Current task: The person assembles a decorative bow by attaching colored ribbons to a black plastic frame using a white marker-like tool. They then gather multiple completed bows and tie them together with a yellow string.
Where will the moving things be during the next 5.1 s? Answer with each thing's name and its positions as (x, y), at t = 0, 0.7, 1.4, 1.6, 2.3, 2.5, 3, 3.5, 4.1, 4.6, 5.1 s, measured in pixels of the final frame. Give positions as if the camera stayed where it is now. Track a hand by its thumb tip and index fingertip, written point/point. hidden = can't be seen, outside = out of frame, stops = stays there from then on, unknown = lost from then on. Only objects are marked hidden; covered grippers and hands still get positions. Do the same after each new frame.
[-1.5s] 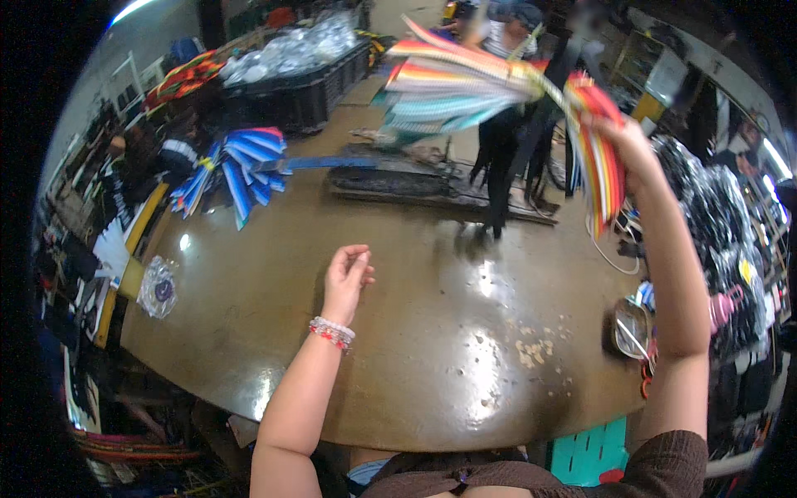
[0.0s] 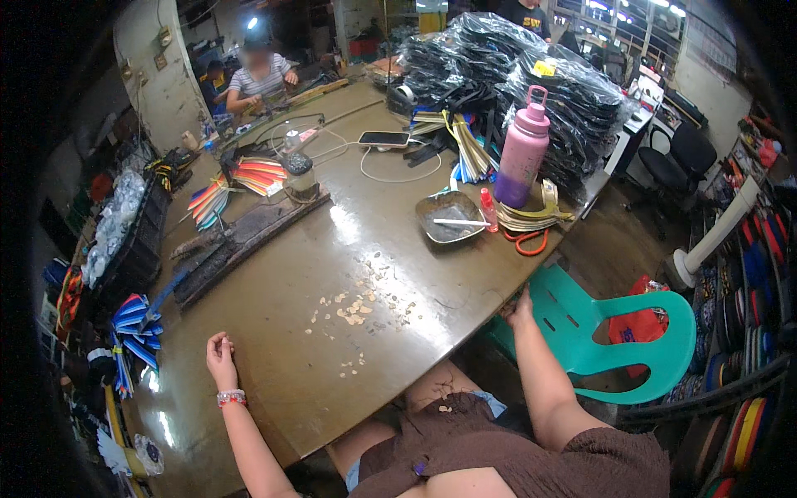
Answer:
right hand: (527, 282)/(513, 286) (379, 165)/(392, 144) (349, 193)/(344, 159) (350, 280)/(333, 242) (363, 267)/(365, 244) (365, 266)/(366, 247) (367, 267)/(368, 256) (402, 220)/(401, 223) (353, 317)/(349, 292) (317, 334)/(309, 298) unknown

